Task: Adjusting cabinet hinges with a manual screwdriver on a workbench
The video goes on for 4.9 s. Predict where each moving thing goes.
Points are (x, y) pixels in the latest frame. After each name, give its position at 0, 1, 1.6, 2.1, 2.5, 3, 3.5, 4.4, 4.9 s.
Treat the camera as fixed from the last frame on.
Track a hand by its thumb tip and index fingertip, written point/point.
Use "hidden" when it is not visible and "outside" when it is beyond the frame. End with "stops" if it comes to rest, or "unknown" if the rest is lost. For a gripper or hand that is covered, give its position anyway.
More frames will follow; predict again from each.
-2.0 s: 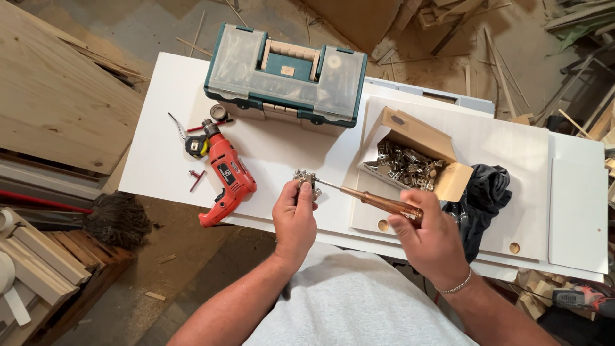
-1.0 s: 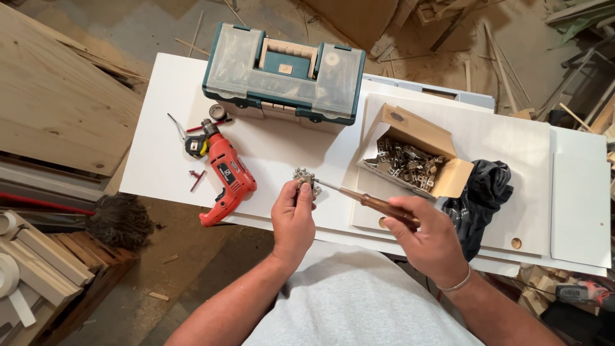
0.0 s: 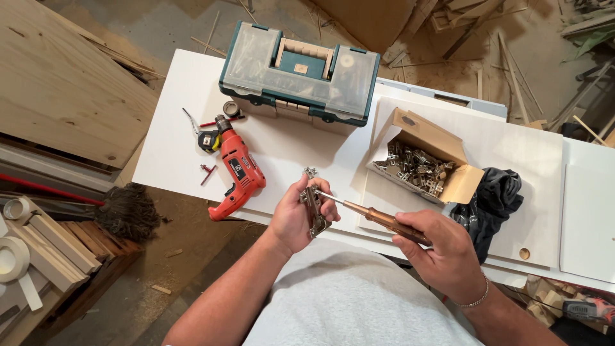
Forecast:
wooden-handled screwdriver: (375, 215) (387, 222) (398, 226) (400, 227) (410, 222) (407, 220) (405, 216) (402, 211) (396, 216)
metal cabinet hinge: (314, 211) (324, 215) (328, 219) (325, 210) (331, 211) (333, 208) (331, 204) (328, 201) (324, 201)
left hand: (307, 176)/(325, 194) (333, 178)/(339, 203) (341, 183)/(340, 206) (323, 170)/(344, 187) (319, 164)/(352, 191) (317, 168)/(353, 193) (309, 164)/(351, 191) (302, 161)/(347, 186) (302, 160)/(345, 188)
right hand: (395, 241)/(400, 219) (409, 245)/(406, 228) (419, 240)/(409, 224) (432, 243)/(428, 226) (442, 237)/(439, 221) (445, 221)/(424, 221) (449, 226)/(433, 209) (437, 212)/(419, 211) (435, 214)/(414, 216)

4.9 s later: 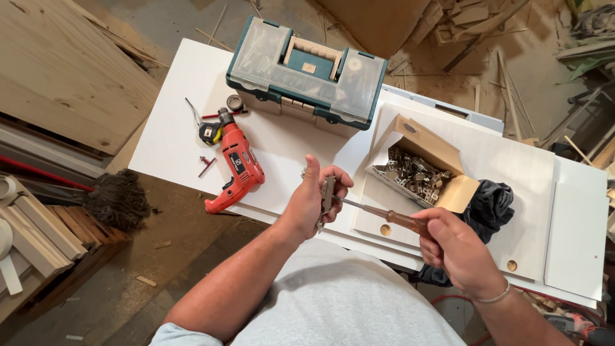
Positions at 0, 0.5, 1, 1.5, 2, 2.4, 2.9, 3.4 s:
wooden-handled screwdriver: (396, 218) (394, 218) (392, 220) (400, 214) (399, 216) (403, 216) (397, 223) (401, 230)
metal cabinet hinge: (327, 198) (325, 197) (324, 198) (323, 202) (324, 203) (331, 200) (332, 209) (340, 214)
left hand: (308, 155)/(348, 186) (307, 154)/(345, 186) (310, 154)/(344, 189) (328, 159)/(345, 189) (329, 159)/(348, 191) (339, 163)/(350, 193) (344, 176)/(350, 203) (350, 181)/(355, 215)
right hand: (435, 218)/(414, 219) (423, 237)/(412, 219) (414, 241)/(406, 217) (424, 243)/(424, 217) (424, 243)/(423, 218) (430, 233)/(417, 224) (415, 243)/(409, 219) (413, 248)/(409, 228)

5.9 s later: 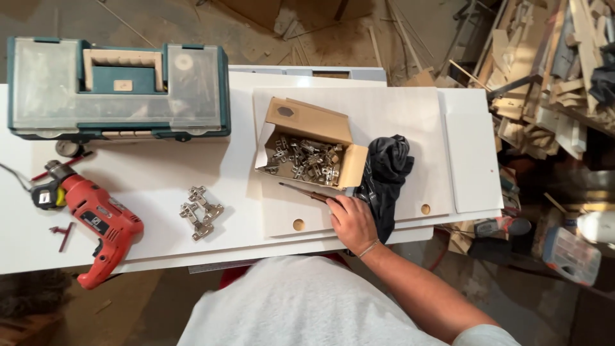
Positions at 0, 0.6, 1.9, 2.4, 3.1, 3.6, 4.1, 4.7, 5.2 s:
metal cabinet hinge: hidden hidden hidden hidden (296, 167) (306, 196) (319, 189) (324, 189) (332, 192)
black cloth rag: (383, 183) (383, 183) (383, 183) (383, 183) (383, 183) (383, 183) (379, 187) (382, 183) (425, 188)
right hand: (331, 212)/(328, 200) (330, 216)/(327, 211) (323, 172)/(330, 176) (298, 153)/(295, 149) (296, 180)/(305, 173) (323, 211)/(320, 191) (391, 169)/(405, 169) (417, 155)/(414, 161) (487, 153)/(492, 173)

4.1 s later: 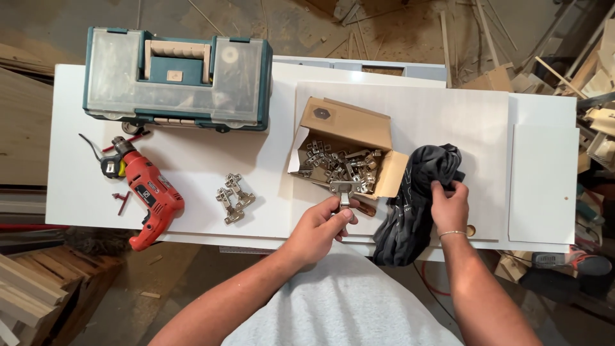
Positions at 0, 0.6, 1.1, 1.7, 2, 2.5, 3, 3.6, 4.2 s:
metal cabinet hinge: (344, 199) (348, 200) (357, 203) (406, 225) (392, 246) (371, 261) (357, 270) stops
black cloth rag: (417, 200) (423, 199) (480, 214) (485, 231) (477, 261) (424, 292) (382, 313) (347, 300) (377, 293)
left hand: (348, 213)/(356, 209) (353, 205)/(364, 205) (362, 211)/(370, 210) (408, 244)/(395, 244) (395, 255)/(379, 249) (363, 284)/(355, 287) (353, 283)/(347, 279) (351, 276)/(343, 274) (363, 296)/(354, 290)
right hand: (434, 182)/(452, 184) (466, 173)/(462, 179) (558, 185)/(559, 210) (489, 205)/(489, 220) (450, 242)/(450, 252) (440, 252)/(441, 254) (386, 288)/(389, 280) (375, 287)/(379, 276) (374, 267)/(373, 246)

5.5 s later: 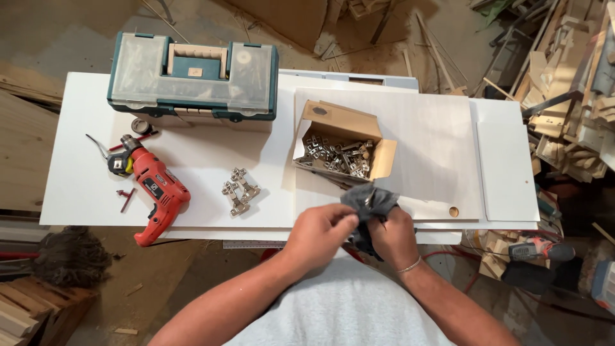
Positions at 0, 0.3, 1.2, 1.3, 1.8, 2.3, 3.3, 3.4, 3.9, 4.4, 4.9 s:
metal cabinet hinge: (371, 202) (366, 208) (351, 226) (353, 224) (356, 219) (342, 214) (349, 231) (353, 231) (354, 222) (350, 221) (345, 220)
black cloth rag: (371, 211) (373, 215) (371, 221) (376, 208) (373, 222) (372, 199) (356, 219) (357, 220) (374, 210) (376, 211) (362, 221)
left hand: (357, 218)/(355, 216) (346, 213)/(348, 218) (348, 205)/(351, 215) (339, 196)/(346, 207) (344, 195)/(354, 198) (338, 204)/(347, 208) (347, 213)/(352, 216) (347, 215)/(353, 217) (336, 219)/(339, 210) (235, 192)/(219, 193) (235, 198)/(230, 202)
right hand: (369, 212)/(368, 213) (346, 233)/(365, 240) (353, 232)/(345, 228) (358, 227)/(351, 225) (358, 230)/(358, 236) (357, 222)/(364, 236) (356, 226)/(348, 215) (353, 226)/(346, 215) (367, 221)/(361, 213) (371, 213)/(368, 208) (370, 207)/(367, 207)

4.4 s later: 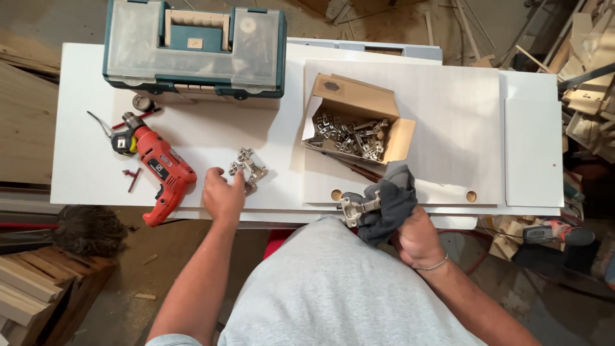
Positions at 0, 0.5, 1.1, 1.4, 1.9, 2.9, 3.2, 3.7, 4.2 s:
metal cabinet hinge: (241, 177) (239, 182) (279, 192) (330, 193) (331, 198) (321, 196) (317, 196) (340, 192) (336, 197)
metal cabinet hinge: (359, 208) (354, 207) (342, 219) (332, 216) (333, 211) (325, 206) (321, 206) (347, 203) (350, 204)
black cloth rag: (390, 204) (374, 215) (358, 215) (349, 210) (355, 208) (379, 182) stops
left hand: (241, 174)/(224, 174) (241, 179)/(236, 183) (277, 187)/(278, 191) (325, 200)/(324, 202) (335, 207)/(333, 202) (326, 202)/(321, 198) (321, 202)/(317, 202) (341, 199)/(341, 196) (334, 188)/(340, 194)
right hand: (382, 200)/(379, 194) (382, 194)/(379, 194) (361, 198)/(356, 196) (354, 194)/(347, 192) (390, 172)/(372, 175) (419, 173)/(415, 186) (501, 160)/(537, 156) (349, 203)/(347, 191) (351, 206)/(355, 190)

